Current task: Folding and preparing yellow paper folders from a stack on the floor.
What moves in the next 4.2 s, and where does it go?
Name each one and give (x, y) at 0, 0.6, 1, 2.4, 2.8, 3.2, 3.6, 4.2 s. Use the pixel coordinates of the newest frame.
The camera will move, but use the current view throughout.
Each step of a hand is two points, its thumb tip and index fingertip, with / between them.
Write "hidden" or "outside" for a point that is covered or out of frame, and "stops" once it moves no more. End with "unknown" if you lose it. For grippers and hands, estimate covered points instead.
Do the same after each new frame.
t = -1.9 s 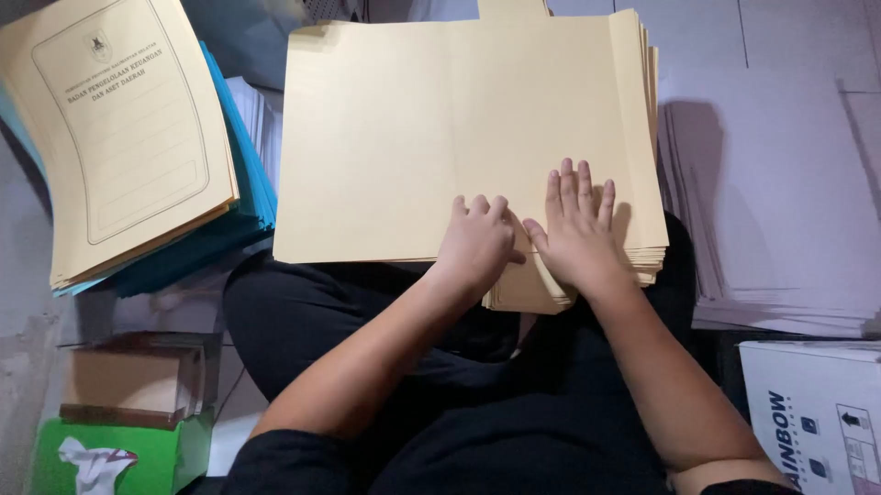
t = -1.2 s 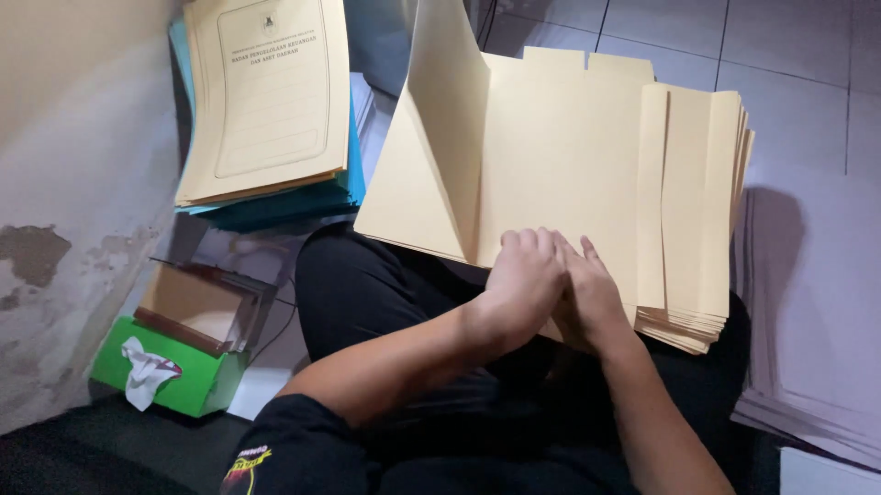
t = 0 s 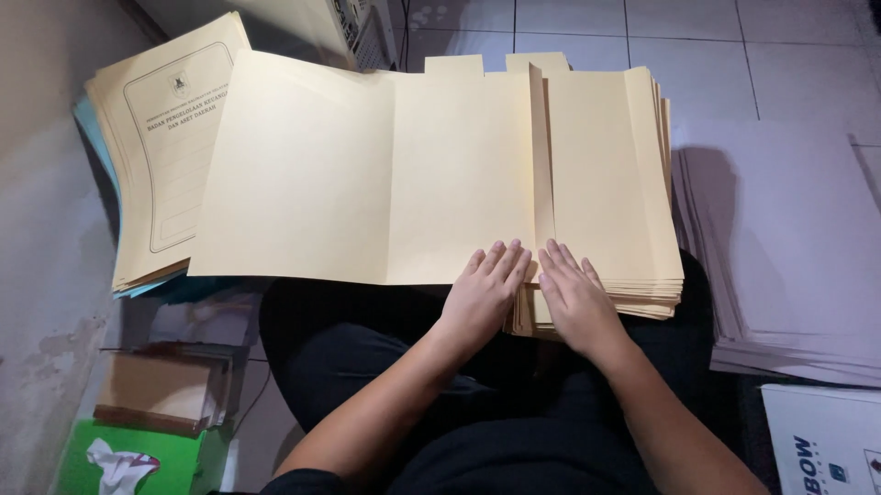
yellow paper folder: (390, 176) (379, 181) (380, 184) (532, 214) (544, 184) (501, 206) (487, 199) (498, 201)
left hand: (506, 286)/(528, 250) (503, 298)/(535, 268) (503, 298)/(533, 269) (575, 328)/(622, 330) (400, 176)/(402, 159) (423, 188)/(394, 147) (447, 200)/(433, 169) (462, 181)/(438, 152)
right hand: (541, 275)/(539, 253) (529, 217)/(537, 182) (528, 227)/(537, 192) (689, 186)/(688, 165) (675, 185)/(681, 172) (593, 191)/(609, 166) (496, 216)/(504, 192) (513, 143)/(537, 119)

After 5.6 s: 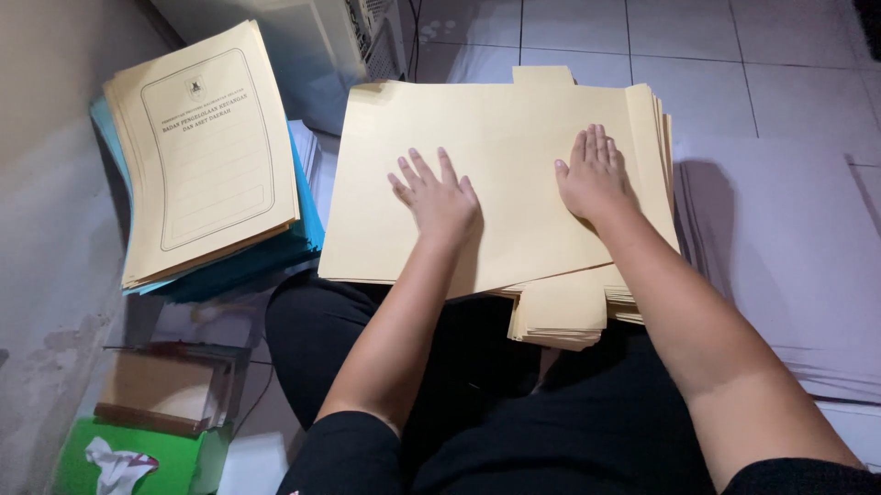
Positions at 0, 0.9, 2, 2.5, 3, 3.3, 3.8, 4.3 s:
left hand: (467, 180)/(439, 154) (426, 233)/(399, 206) (407, 217)/(384, 190) (481, 182)/(473, 153) (403, 184)/(386, 160) (431, 215)/(418, 186) (417, 168)/(406, 144) (457, 264)/(458, 230)
right hand: (559, 160)/(583, 135) (586, 203)/(600, 173) (598, 207)/(612, 174) (484, 177)/(484, 145) (572, 159)/(596, 135) (540, 190)/(568, 161) (540, 158)/(560, 129) (575, 234)/(613, 198)

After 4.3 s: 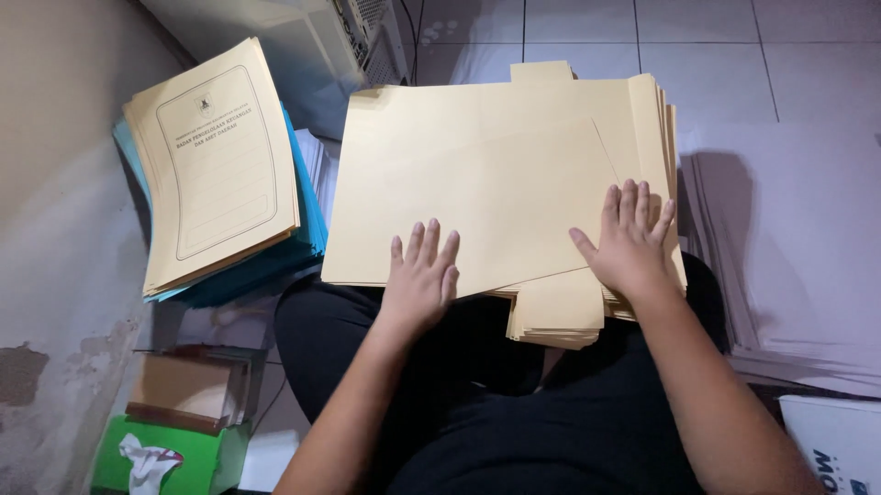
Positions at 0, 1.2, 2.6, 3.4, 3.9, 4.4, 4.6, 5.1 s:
yellow paper folder: (507, 206) (442, 201) (173, 185) (204, 176) (178, 190) stops
yellow paper folder: (468, 110) (468, 110) (468, 110) (468, 110) (485, 184) (492, 194) stops
left hand: (454, 269)/(454, 234) (414, 277)/(396, 249) (237, 248)/(266, 270) (306, 146)/(273, 157) (523, 311)/(511, 257) (526, 324)/(519, 251) (527, 325)/(526, 242) (531, 312)/(525, 258)
right hand: (576, 230)/(615, 192) (552, 237)/(542, 229) (501, 264)/(507, 270) (512, 258)/(519, 266) (542, 280)/(541, 277) (582, 273)/(583, 269) (545, 269)/(542, 231) (538, 262)/(567, 226)

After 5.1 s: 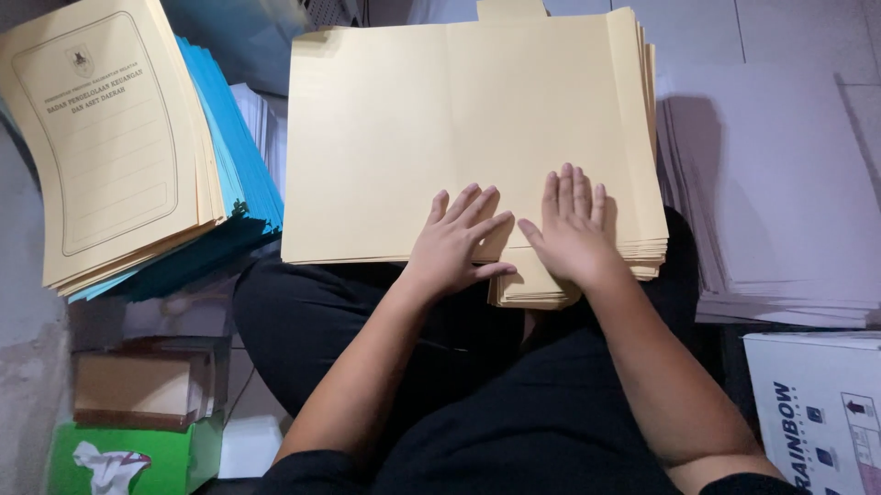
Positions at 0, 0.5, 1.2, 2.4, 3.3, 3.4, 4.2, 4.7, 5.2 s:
yellow paper folder: (468, 140) (473, 142) (448, 128) (368, 157) (361, 163) (360, 154) (362, 160) stops
left hand: (514, 275)/(509, 216) (522, 250)/(516, 218) (521, 234)/(523, 235) (497, 272)/(525, 236) (490, 269)/(518, 234) (491, 272)/(518, 236) (499, 274)/(514, 235) (498, 277)/(512, 234) (497, 266)/(523, 232)
right hand: (522, 220)/(553, 179) (546, 227)/(564, 186) (582, 251)/(543, 218) (550, 222)/(534, 192) (514, 198)/(520, 157) (518, 209)/(524, 167) (515, 165)/(523, 119) (505, 73)/(514, 34) (512, 177)/(519, 135)

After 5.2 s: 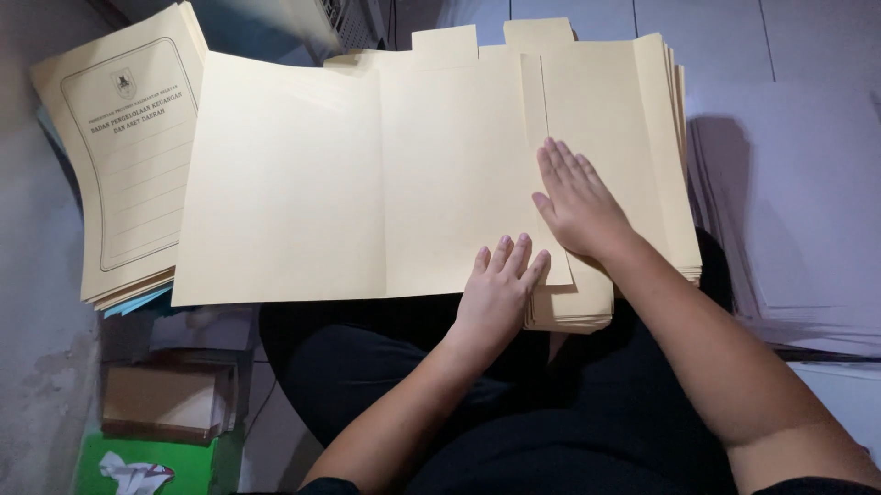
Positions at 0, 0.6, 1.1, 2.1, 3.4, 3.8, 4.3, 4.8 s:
yellow paper folder: (383, 182) (382, 174) (402, 186) (503, 165) (529, 175) (516, 172) stops
left hand: (520, 285)/(547, 251) (523, 279)/(547, 248) (533, 270)/(558, 251) (388, 148)/(369, 123) (474, 156)/(466, 122) (458, 203)/(427, 169) (453, 172)/(398, 150) (487, 115)/(463, 86)
right hand: (535, 196)/(541, 155) (522, 95)/(535, 64) (602, 152)/(596, 134) (609, 150)/(637, 120) (495, 145)/(499, 104) (586, 164)/(611, 125) (596, 182)/(624, 145) (496, 123)/(499, 87)

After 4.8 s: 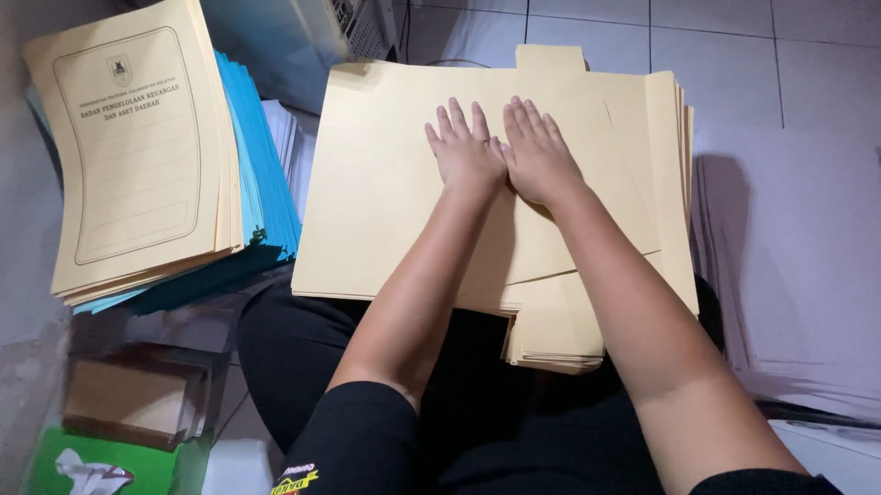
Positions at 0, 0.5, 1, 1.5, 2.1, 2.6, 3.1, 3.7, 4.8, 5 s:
yellow paper folder: (516, 199) (510, 210) (506, 195) (509, 207) (505, 195) (511, 196) (505, 205) (508, 194) (505, 209) (490, 206)
left hand: (495, 137)/(473, 107) (415, 182)/(380, 156) (419, 189)/(380, 166) (486, 148)/(483, 117) (421, 229)/(385, 201) (479, 196)/(470, 160) (422, 129)/(412, 102) (464, 269)/(461, 231) (436, 152)/(419, 124) (424, 157)/(405, 130)
right hand: (503, 146)/(509, 111) (578, 160)/(611, 132) (587, 190)/(631, 171) (505, 145)/(514, 108) (593, 203)/(639, 181) (499, 192)/(508, 153) (509, 125)/(528, 94) (569, 216)/(608, 184) (558, 159)/(588, 130) (552, 190)/(580, 152)

